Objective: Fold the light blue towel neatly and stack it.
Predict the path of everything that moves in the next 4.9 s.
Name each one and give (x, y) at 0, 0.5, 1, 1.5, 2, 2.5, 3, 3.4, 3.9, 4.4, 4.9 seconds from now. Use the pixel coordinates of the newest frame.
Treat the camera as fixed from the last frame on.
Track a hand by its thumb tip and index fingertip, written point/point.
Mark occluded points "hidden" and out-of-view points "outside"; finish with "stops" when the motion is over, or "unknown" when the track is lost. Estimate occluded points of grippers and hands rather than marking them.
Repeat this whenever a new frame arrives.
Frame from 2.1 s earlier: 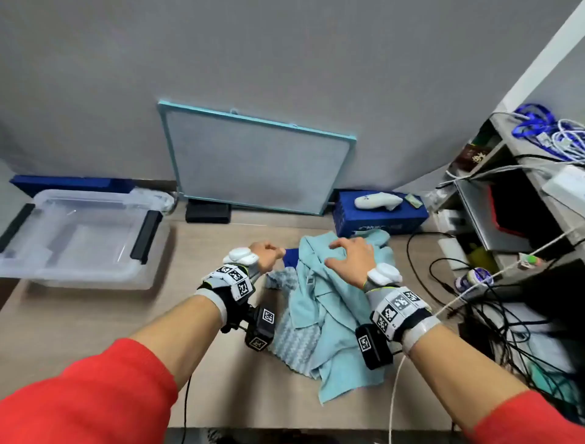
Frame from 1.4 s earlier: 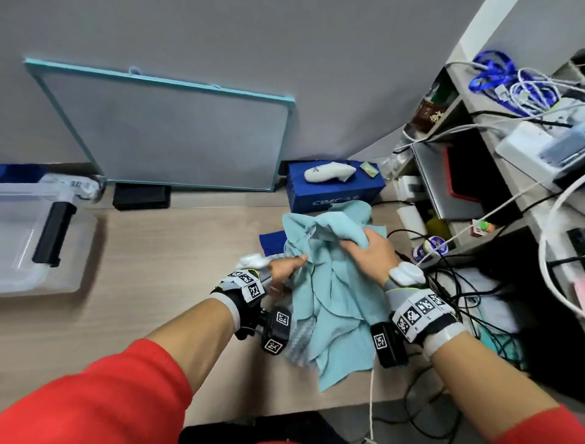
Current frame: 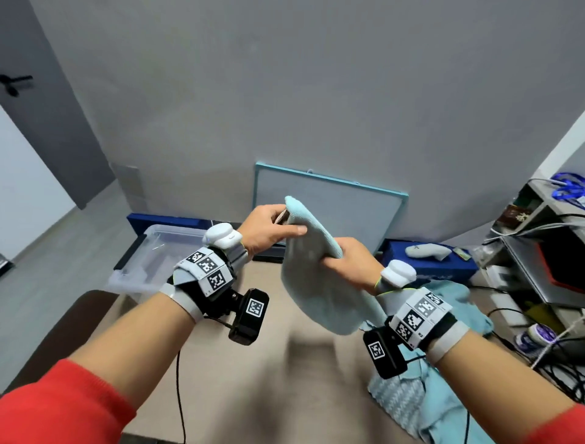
light blue towel: (320, 275) (295, 270) (326, 283) (320, 287) (326, 280) (312, 315) (305, 309) (300, 317) (300, 328) stops
left hand: (305, 230)/(302, 226) (300, 238)/(314, 216) (319, 234)/(320, 219) (294, 259)/(293, 249) (267, 256)/(260, 264) (253, 263)/(250, 267) (256, 283)/(256, 284) (244, 323)/(251, 321) (248, 345)/(251, 342) (248, 346)/(240, 348) (239, 340)/(233, 344)
right hand: (325, 262)/(321, 261) (315, 248)/(318, 230) (323, 238)/(325, 239) (382, 271)/(390, 275) (381, 261)/(381, 268) (355, 265)/(357, 269) (347, 275)/(347, 276) (353, 320)/(353, 316) (351, 351)/(357, 356) (352, 345)/(365, 353) (360, 341)/(365, 346)

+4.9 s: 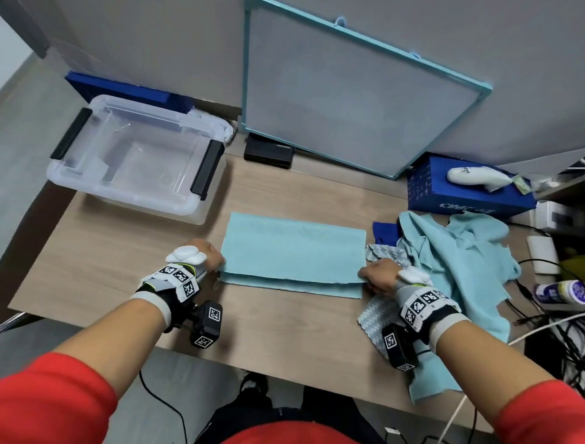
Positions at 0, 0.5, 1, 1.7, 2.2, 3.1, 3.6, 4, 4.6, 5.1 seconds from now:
light blue towel: (293, 255) (292, 260) (291, 256) (292, 254) (293, 257) (316, 240) (299, 230) (274, 212) (263, 202) (263, 202)
light blue towel: hidden hidden hidden hidden hidden hidden hidden hidden (454, 260) (500, 278)
left hand: (221, 260)/(215, 262) (236, 253)/(223, 246) (235, 253)/(229, 248) (251, 269)/(245, 246) (258, 267)/(256, 269) (301, 220)/(301, 213) (270, 234)/(263, 230) (296, 239)/(282, 203) (308, 238)/(304, 230) (426, 252)/(412, 236)
right hand: (361, 277)/(366, 284) (355, 262)/(365, 266) (345, 229)/(347, 226) (243, 306)/(258, 278) (302, 290)/(299, 289) (339, 240)/(343, 243) (325, 225)/(327, 225) (320, 212)/(323, 204) (438, 263)/(473, 253) (541, 224)/(529, 240)

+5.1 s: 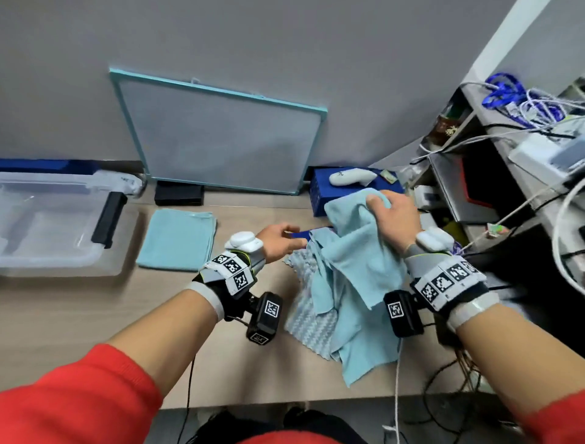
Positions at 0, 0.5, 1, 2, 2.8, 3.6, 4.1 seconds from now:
light blue towel: (361, 245) (292, 227) (188, 267) (163, 285) (191, 306) (202, 318) (206, 315)
left hand: (307, 241)/(299, 232) (274, 211)/(271, 196) (174, 237)/(197, 213) (63, 279)/(68, 283) (113, 282)/(118, 275) (133, 364)/(137, 363) (149, 317)/(139, 303)
right hand: (371, 196)/(371, 210) (320, 215)/(325, 221) (203, 245)/(198, 207) (235, 237)/(241, 249) (248, 247)/(244, 244) (258, 331)/(262, 334) (247, 306)/(247, 303)

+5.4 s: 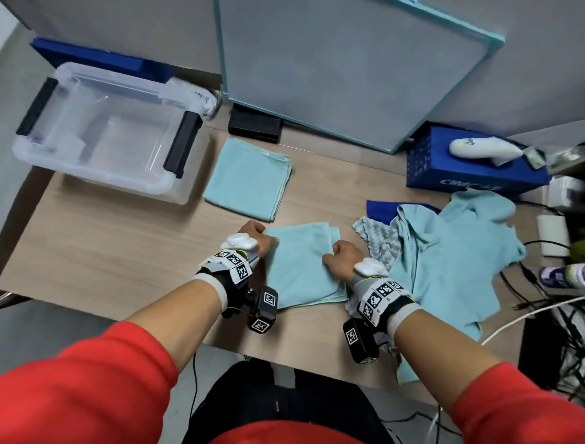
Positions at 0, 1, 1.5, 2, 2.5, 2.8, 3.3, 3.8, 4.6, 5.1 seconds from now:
light blue towel: (303, 264) (301, 273) (303, 209) (247, 162) (241, 165) (242, 169) (236, 176) stops
light blue towel with pink stain: hidden hidden hidden hidden hidden hidden hidden (448, 260) (500, 254) (288, 249)
left hand: (277, 240)/(265, 230) (294, 259)/(286, 254) (276, 195)/(279, 186) (220, 172)/(222, 167) (211, 179)/(210, 167) (226, 190)/(219, 171) (266, 207)/(259, 177) (324, 221)/(320, 216) (478, 211)/(454, 197) (186, 218)/(189, 227)
right hand: (325, 256)/(332, 259) (324, 265)/(333, 266) (329, 204)/(332, 200) (281, 158)/(290, 147) (267, 192)/(289, 173) (274, 190)/(291, 178) (316, 209)/(315, 206) (438, 247)/(439, 248) outside (395, 185)/(392, 192)

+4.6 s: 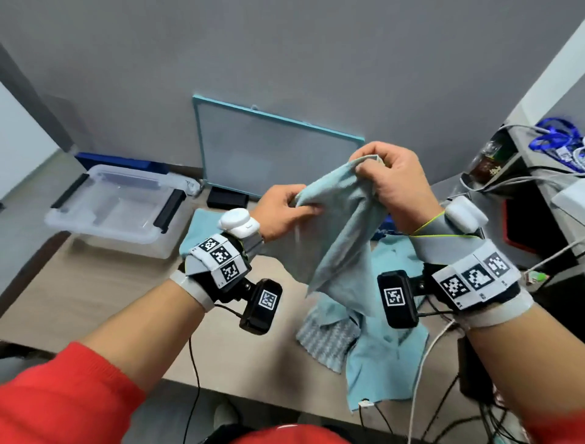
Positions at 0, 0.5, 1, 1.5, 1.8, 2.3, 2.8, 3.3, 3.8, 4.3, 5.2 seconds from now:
light blue towel with pink stain: (336, 233) (227, 255) (197, 276) (218, 292) (222, 288) (227, 299) (230, 300) (232, 301) (234, 306) (206, 306) (219, 322)
left hand: (322, 212)/(316, 210) (161, 238)/(162, 240) (114, 242)/(122, 248) (162, 246)/(164, 250) (165, 262)/(171, 260) (169, 320)/(173, 320) (168, 322)/(162, 326) (176, 337)/(166, 330) (182, 307)/(177, 313) (181, 306)/(184, 310) (214, 296)/(222, 292)
right hand: (362, 172)/(351, 170) (294, 212)/(289, 214) (260, 226)/(262, 234) (268, 234)/(271, 241) (277, 249)/(271, 247) (290, 301)/(281, 298) (287, 292)/(298, 298) (282, 311)/(289, 312) (282, 297)/(288, 296) (192, 313)/(190, 307) (237, 311)/(237, 306)

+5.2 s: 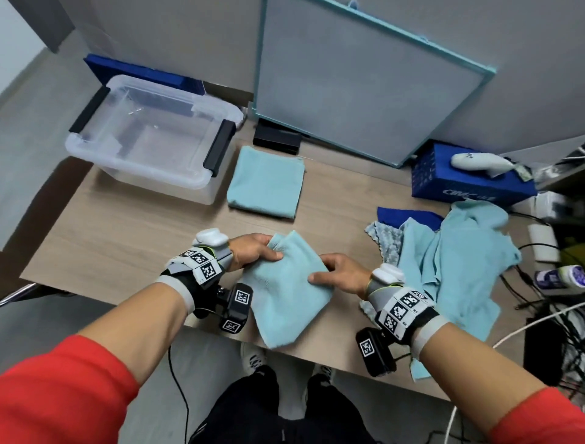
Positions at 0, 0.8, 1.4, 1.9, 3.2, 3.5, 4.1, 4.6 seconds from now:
light blue towel with pink stain: (287, 288) (306, 285) (308, 284) (307, 287) (326, 259) (328, 224) (274, 180) (272, 178)
left hand: (280, 259)/(289, 256) (272, 255)/(266, 246) (277, 264)/(271, 261) (284, 253)/(280, 254) (306, 257)/(303, 241) (308, 214)/(305, 205) (248, 168)/(243, 161) (260, 178)/(234, 156)
right hand: (309, 279)/(306, 272) (333, 277)/(338, 282) (332, 259)/(333, 261) (330, 283)/(338, 275) (347, 265)/(347, 246) (359, 222)/(355, 212) (296, 180)/(300, 174) (298, 190)/(307, 186)

